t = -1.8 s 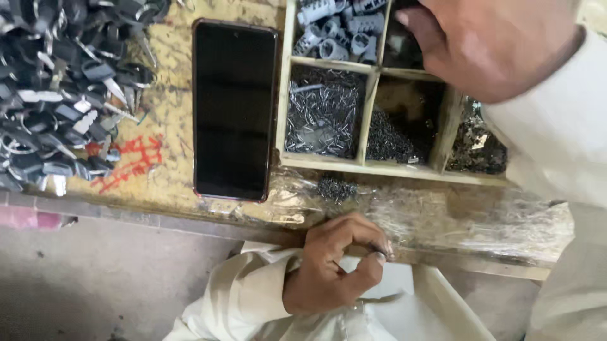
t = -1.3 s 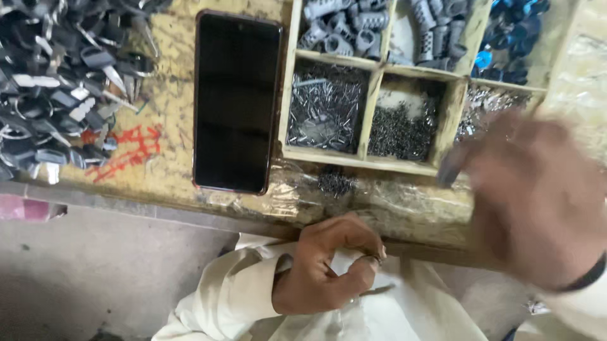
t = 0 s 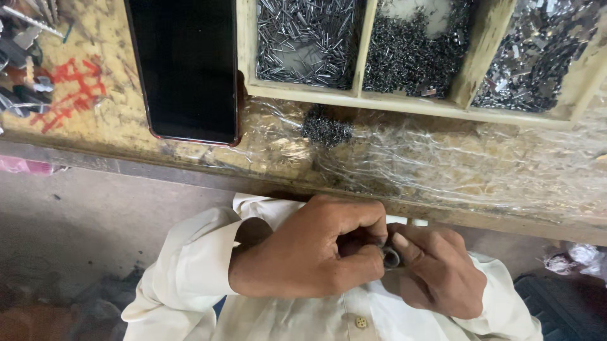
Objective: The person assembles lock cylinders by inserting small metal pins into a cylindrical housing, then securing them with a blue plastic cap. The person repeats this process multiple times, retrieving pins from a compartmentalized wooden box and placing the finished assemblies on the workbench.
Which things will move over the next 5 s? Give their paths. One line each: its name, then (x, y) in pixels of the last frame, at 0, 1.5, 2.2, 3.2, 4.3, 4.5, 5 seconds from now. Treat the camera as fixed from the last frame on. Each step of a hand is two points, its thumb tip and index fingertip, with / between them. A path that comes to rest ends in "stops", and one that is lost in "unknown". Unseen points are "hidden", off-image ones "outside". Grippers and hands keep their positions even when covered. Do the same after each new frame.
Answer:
grey lock cylinder housing: (390, 257) (374, 203) (367, 237) (391, 221) outside stops
blue cap: hidden (408, 215) (373, 236) (396, 220) outside stops
black-headed key: hidden outside outside (534, 224) outside outside outside
small round metal insert: (383, 244) (377, 200) hidden hidden hidden hidden hidden
left hand: (376, 257)/(364, 249) (372, 214)/(371, 212) (368, 238)/(378, 190) (394, 227)/(405, 204) (392, 243)/(391, 179) (390, 238)/(390, 185) (398, 248)/(392, 203)
right hand: (405, 258)/(400, 232) (421, 225)/(425, 188) (378, 252)/(395, 235) (513, 225)/(530, 207) (591, 167)/outside (503, 97)/(503, 54) (510, 177)/(492, 143)

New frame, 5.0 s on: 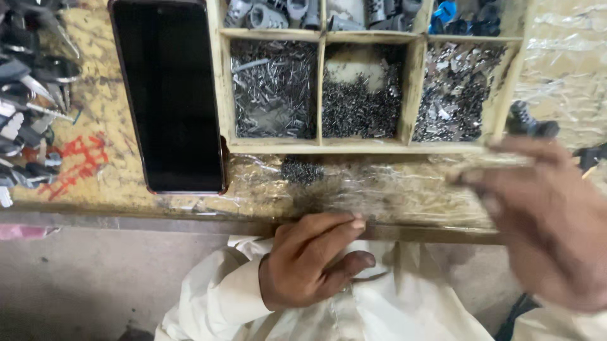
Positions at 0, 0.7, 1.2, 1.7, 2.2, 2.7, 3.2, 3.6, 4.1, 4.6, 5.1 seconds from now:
small round metal insert: (455, 180) (353, 268) (346, 275) (355, 266) (355, 253) (376, 253) (361, 244) (359, 230) (360, 225) (355, 228) (357, 245)
small metal pin: hidden hidden hidden hidden hidden hidden hidden hidden hidden (292, 127) (395, 229)
left hand: (378, 269)/(365, 228) (351, 277)/(343, 267) (345, 277)/(353, 277) (351, 271)/(350, 258) (347, 253)/(351, 249) (372, 262)/(367, 254) (354, 256)/(351, 242) (360, 238)/(353, 225) (361, 237)/(355, 222) (351, 237)/(348, 226) (349, 244)/(353, 237)
right hand: (459, 194)/(437, 168) (385, 201)/(375, 158) (430, 200)/(436, 190) (391, 197)/(398, 193) (397, 253)/(396, 241) (397, 249)/(396, 245) (372, 258)/(367, 228) (355, 132)/(324, 113) (342, 136)/(298, 120) (306, 126)/(294, 125) (411, 230)/(412, 224)

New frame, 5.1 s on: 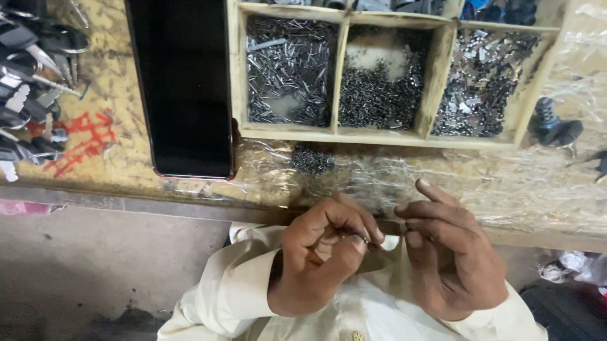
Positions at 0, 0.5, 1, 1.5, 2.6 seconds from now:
small round metal insert: (364, 240) (374, 245) (379, 246) (386, 255) (383, 248)
small metal pin: (403, 225) (461, 216) (386, 246) (393, 255) (388, 247)
left hand: (356, 238)/(360, 231) (366, 247)/(370, 242) (369, 251)/(371, 241) (377, 260)/(378, 252) (372, 251)/(377, 246)
right hand: (420, 227)/(421, 221) (462, 212)/(471, 200) (392, 254)/(396, 248) (395, 261)/(399, 253) (391, 251)/(401, 244)

